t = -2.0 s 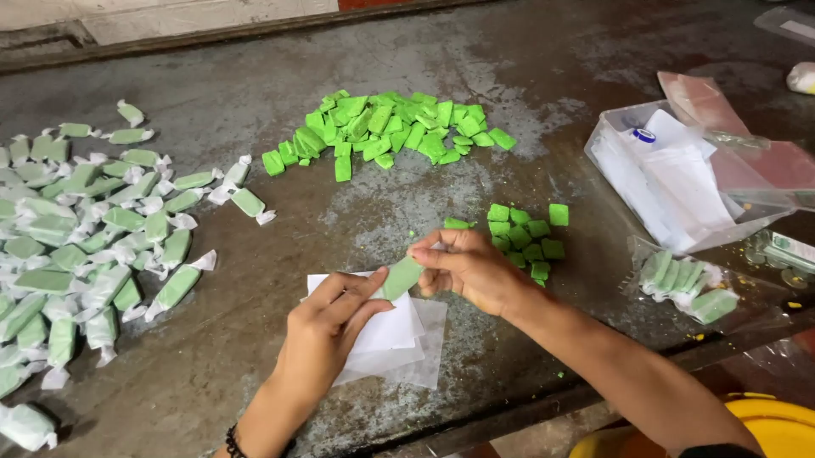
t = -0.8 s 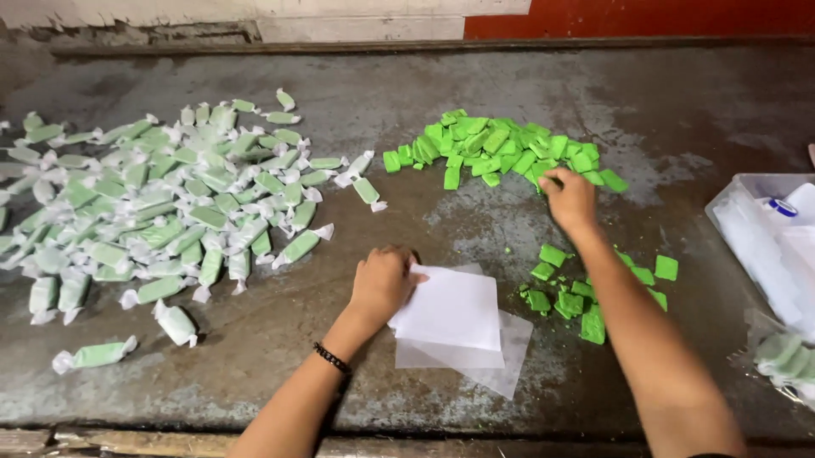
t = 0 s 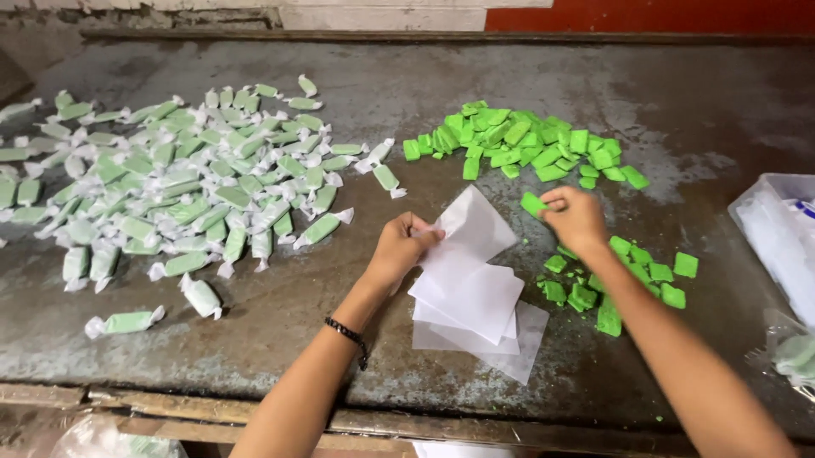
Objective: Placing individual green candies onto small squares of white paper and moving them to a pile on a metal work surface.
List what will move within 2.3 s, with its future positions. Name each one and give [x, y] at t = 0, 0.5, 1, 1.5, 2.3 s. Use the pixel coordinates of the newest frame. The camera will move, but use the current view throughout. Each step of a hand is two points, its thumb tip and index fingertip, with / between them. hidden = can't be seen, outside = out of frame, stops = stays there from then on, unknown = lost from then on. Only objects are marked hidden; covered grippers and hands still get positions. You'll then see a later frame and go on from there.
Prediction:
green rectangular candy: [534, 205] [484, 263] [479, 247] [482, 243] [472, 238]
white paper square: [469, 233] [491, 261] [480, 246] [484, 245] [477, 228]
left hand: [444, 236]/[433, 235] [478, 269]/[470, 235] [477, 245]/[456, 208] [476, 237]/[463, 217] [467, 234]/[454, 228]
right hand: [540, 215]/[542, 201] [487, 260]/[505, 199] [490, 246]/[485, 238] [492, 247]/[491, 236] [496, 252]/[491, 199]

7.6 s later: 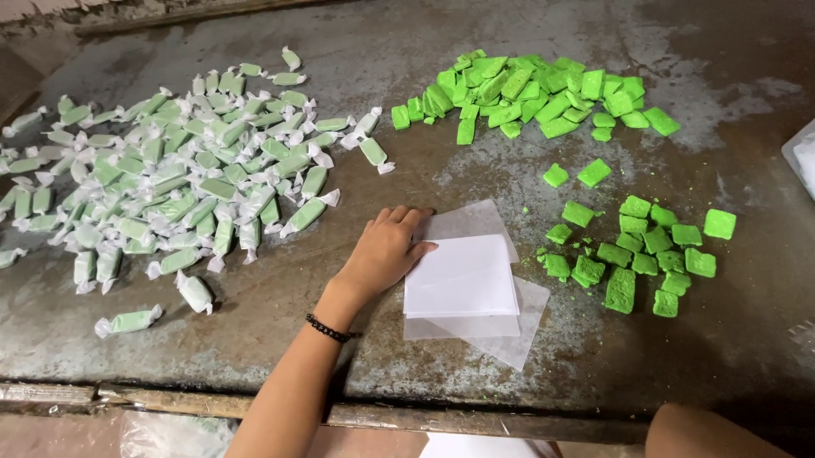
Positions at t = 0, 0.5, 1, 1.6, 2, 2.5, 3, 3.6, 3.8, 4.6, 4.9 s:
green rectangular candy: [593, 173] [593, 173] [593, 173] [541, 182] [474, 240] [474, 234] [475, 234] [472, 243] [459, 232] [472, 235] [492, 229]
white paper square: [466, 229] [468, 232] [408, 185] [429, 208] [466, 237] [478, 236] [482, 236] [485, 236] [468, 222] [476, 234] [495, 228]
left hand: [433, 247]/[426, 216] [435, 249]/[428, 209] [387, 184]/[388, 185] [413, 204]/[412, 204] [466, 242]/[446, 207] [461, 232]/[451, 218] [451, 226]/[448, 208] [473, 251]/[452, 248] [464, 236]/[438, 235] [468, 250]/[463, 235] [472, 253]/[477, 234]

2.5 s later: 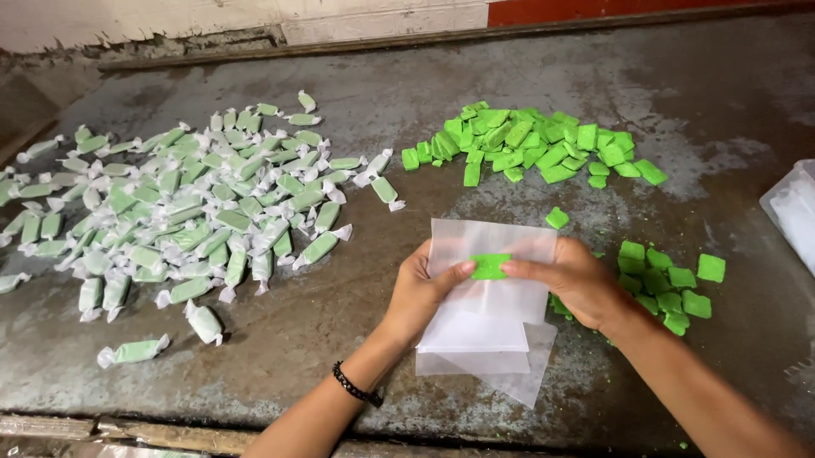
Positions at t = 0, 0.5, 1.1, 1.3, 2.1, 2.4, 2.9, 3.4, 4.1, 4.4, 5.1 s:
green rectangular candy: [489, 266] [490, 266] [487, 275] [478, 263] [489, 267] [507, 262] [500, 259] [503, 274] [149, 109] hidden hidden
white paper square: [490, 268] [494, 269] [497, 268] [483, 255] [490, 267] [507, 261] [501, 258] [505, 274] [152, 108] hidden hidden
small green square candy: [556, 218] [556, 218] [556, 218] [556, 218] [556, 218] [556, 218] [556, 218] [556, 218] [552, 217] [557, 253] hidden
white paper square: hidden hidden hidden hidden hidden hidden hidden hidden hidden [470, 302] [462, 283]
left hand: [476, 264]/[465, 251] [468, 258]/[463, 242] [488, 281]/[468, 278] [479, 267]/[455, 266] [484, 280]/[479, 267] [490, 283]/[495, 266] [475, 259]/[477, 283] [501, 293]/[481, 291] [427, 220]/[429, 209] [447, 283]/[437, 278] [437, 266]/[438, 258]
right hand: [503, 266]/[502, 254] [505, 267]/[506, 251] [510, 280]/[510, 261] [529, 248]/[521, 217] [504, 287]/[503, 258] [529, 252]/[532, 250] [533, 235]/[530, 239] [521, 254]/[524, 260] [558, 217]/[563, 194] [612, 209]/[609, 214] [626, 281]/[619, 257]

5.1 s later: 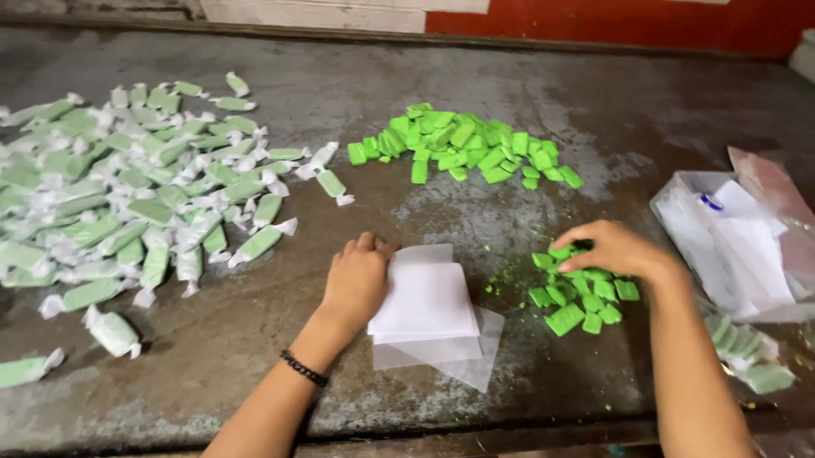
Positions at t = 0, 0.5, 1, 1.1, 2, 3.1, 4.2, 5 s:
green rectangular candy: hidden hidden hidden hidden hidden [496, 235] [432, 245] [439, 250]
white paper square: [415, 277] [403, 267] [416, 270] [413, 268] [411, 270] [413, 273] [428, 237] [433, 250]
left hand: [391, 261]/[390, 254] [386, 247]/[392, 241] [396, 247]/[397, 246] [395, 242]/[398, 243] [396, 251]/[405, 251] [389, 245]/[401, 248] [413, 243]/[403, 224] [428, 252]/[416, 226]
right hand: [559, 271]/[551, 251] [518, 197]/[522, 179] [563, 190]/[562, 189] [532, 255]/[529, 246] [501, 198]/[490, 187] [505, 225]/[493, 224] [455, 245]/[447, 242] [457, 252]/[450, 241]

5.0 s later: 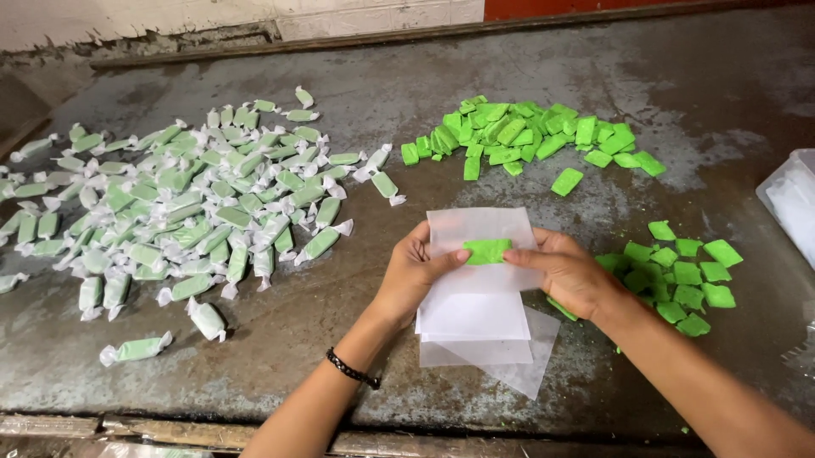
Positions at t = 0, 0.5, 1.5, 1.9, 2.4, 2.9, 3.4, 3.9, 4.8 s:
green rectangular candy: [486, 251] [484, 250] [490, 256] [483, 259] [504, 265] [499, 251] [502, 257] [319, 58] hidden
white paper square: [481, 251] [484, 250] [495, 248] [492, 248] [500, 264] [499, 251] [502, 257] [319, 58] hidden
green rectangular candy: [567, 181] [567, 181] [567, 181] [567, 181] [567, 181] [567, 181] [567, 181] [567, 181] [570, 210]
left hand: [472, 253]/[461, 227] [470, 253]/[456, 230] [487, 275]/[491, 238] [476, 257]/[463, 250] [492, 275]/[489, 263] [483, 273]/[480, 241] [479, 253]/[478, 277] [381, 205]/[375, 180] [433, 251]/[436, 238]
right hand: [507, 252]/[501, 240] [498, 252]/[507, 239] [508, 265]/[502, 251] [494, 286]/[516, 197] [510, 258]/[501, 250] [523, 239]/[518, 239] [520, 243]/[537, 240] [563, 199]/[549, 200] [572, 221]/[564, 202]

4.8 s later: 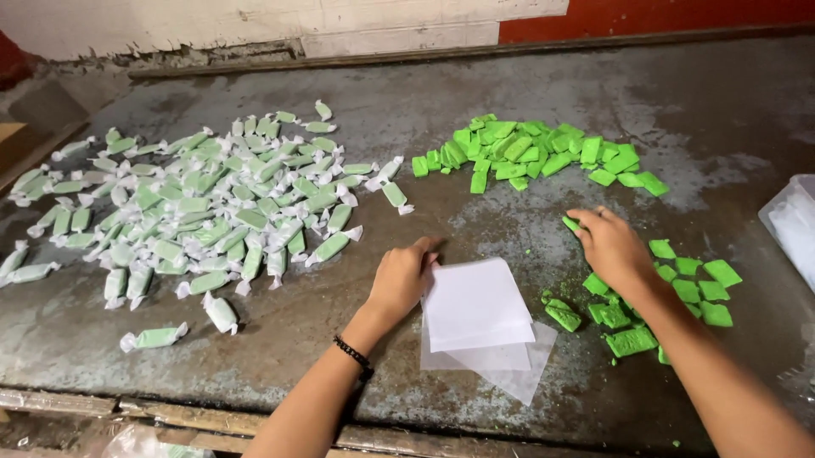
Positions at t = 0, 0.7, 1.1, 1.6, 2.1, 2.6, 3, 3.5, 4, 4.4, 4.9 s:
green rectangular candy: [572, 224] [553, 248] [493, 287] [489, 281] [485, 281] [488, 269] [487, 265] [506, 253] [483, 273] [482, 278] [489, 264]
white paper square: [474, 302] [471, 292] [486, 297] [467, 289] [492, 277] [491, 267] [488, 266] [509, 253] [489, 266] stops
left hand: [437, 258]/[440, 245] [442, 266]/[449, 265] [463, 267]/[464, 264] [482, 283]/[474, 240] [475, 283]/[474, 233] [487, 275]/[474, 243] [481, 267]/[467, 245] [437, 242]/[435, 204] [481, 272]/[471, 269] [483, 272]/[455, 208] [478, 277]/[475, 260]
right hand: [574, 235]/[566, 216] [555, 264]/[561, 246] [512, 290]/[501, 262] [501, 273]/[501, 239] [521, 263]/[517, 223] [508, 262]/[505, 257] [509, 263]/[506, 261] [526, 257]/[524, 245] [504, 263]/[486, 254] [497, 278]/[509, 227] [511, 272]/[512, 261]

